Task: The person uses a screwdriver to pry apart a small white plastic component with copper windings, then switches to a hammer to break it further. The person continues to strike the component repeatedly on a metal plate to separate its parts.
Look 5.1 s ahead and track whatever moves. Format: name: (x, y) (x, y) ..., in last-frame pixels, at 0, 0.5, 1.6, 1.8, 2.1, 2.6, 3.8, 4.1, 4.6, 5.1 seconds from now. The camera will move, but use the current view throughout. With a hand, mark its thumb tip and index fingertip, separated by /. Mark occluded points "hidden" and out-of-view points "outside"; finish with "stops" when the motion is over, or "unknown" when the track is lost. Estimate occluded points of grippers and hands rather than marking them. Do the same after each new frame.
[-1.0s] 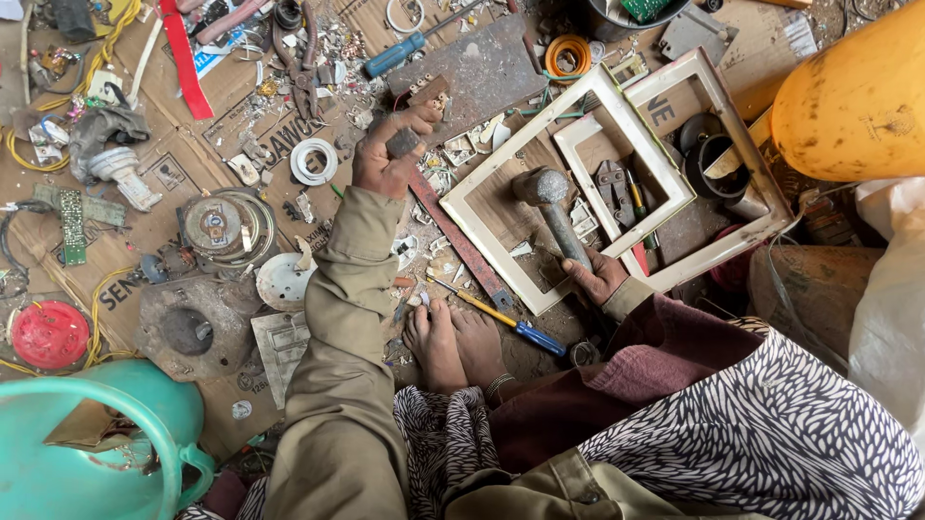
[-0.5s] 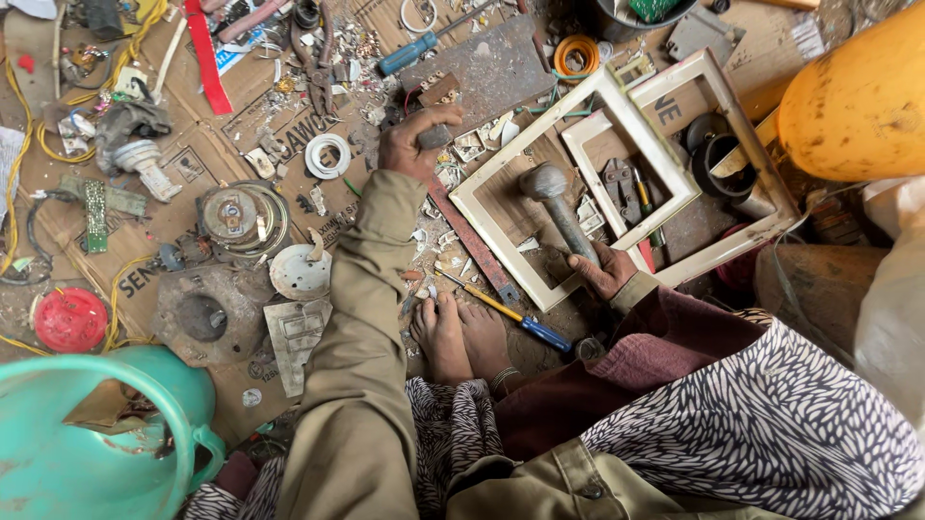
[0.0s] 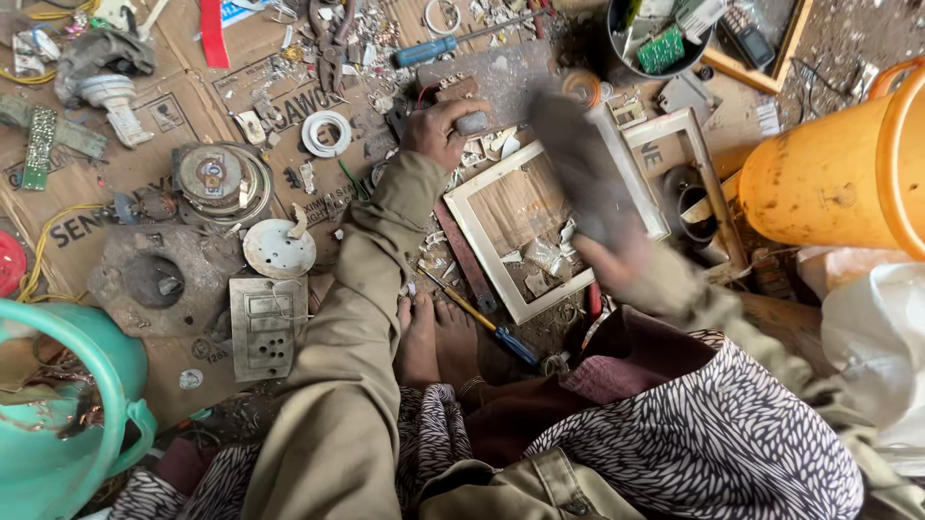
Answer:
metal hammer: (584, 173) (545, 222) (553, 218) (552, 216) (564, 195) (532, 215) (548, 218) (549, 219) (557, 215) (558, 216)
short steel chisel: (468, 123) (421, 104) (433, 121) (441, 119) (457, 129) hidden (430, 114) (409, 117) (361, 109) (357, 96)
small brown component with copper windings: (457, 91) (445, 74) (456, 71) (438, 70) (438, 70) (438, 70) (438, 70) (423, 72) (372, 93) (381, 93)
left hand: (464, 132)/(477, 109) (443, 104)/(445, 92) (438, 123)/(454, 104) (443, 118)/(457, 105) (448, 121)/(465, 105) (437, 124)/(458, 109) (436, 109)/(441, 96) (421, 108)/(411, 96) (385, 112)/(353, 95) (393, 102)/(354, 73)
right hand: (574, 246)/(590, 227) (561, 270)/(557, 269) (565, 262)/(557, 270) (564, 261)/(558, 265) (585, 262)/(575, 260) (549, 268)/(546, 268) (559, 262)/(551, 270) (562, 260)/(555, 269) (568, 255)/(558, 268) (569, 254)/(559, 268)

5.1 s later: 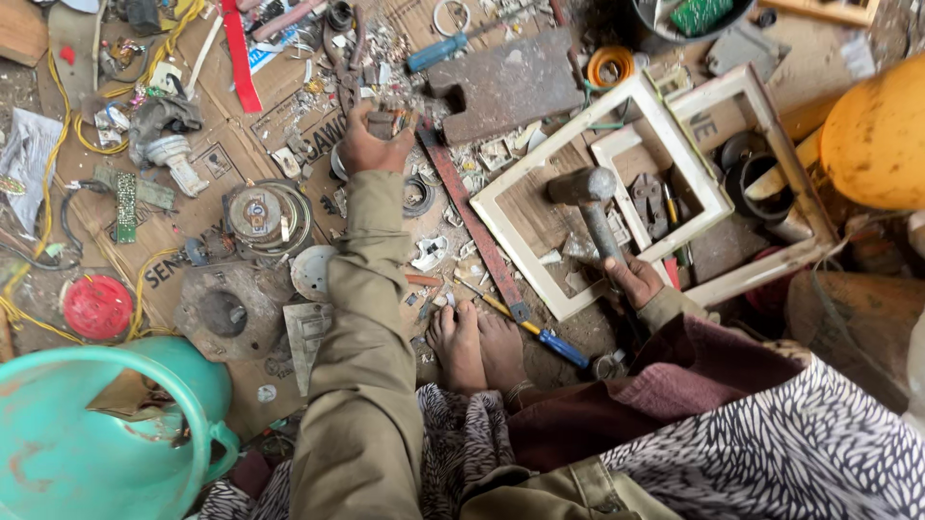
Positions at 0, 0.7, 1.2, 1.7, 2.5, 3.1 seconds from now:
metal hammer: (596, 217) (590, 216) (578, 218) (581, 217) (681, 96) (630, 138)
short steel chisel: (380, 124) (451, 69) (487, 4) (508, 29) (502, 85) (531, 86)
small brown component with copper windings: (400, 118) (491, 106) hidden hidden hidden hidden
left hand: (414, 125)/(375, 103) (481, 74)/(471, 46) (503, 20)/outside (530, 51)/outside (518, 93)/(499, 65) (522, 105)/(519, 87)
right hand: (609, 257)/(602, 271) (602, 257)/(592, 271) (592, 259)/(579, 274) (594, 262)/(581, 273) (707, 217)/(689, 230) (641, 212)/(635, 232)

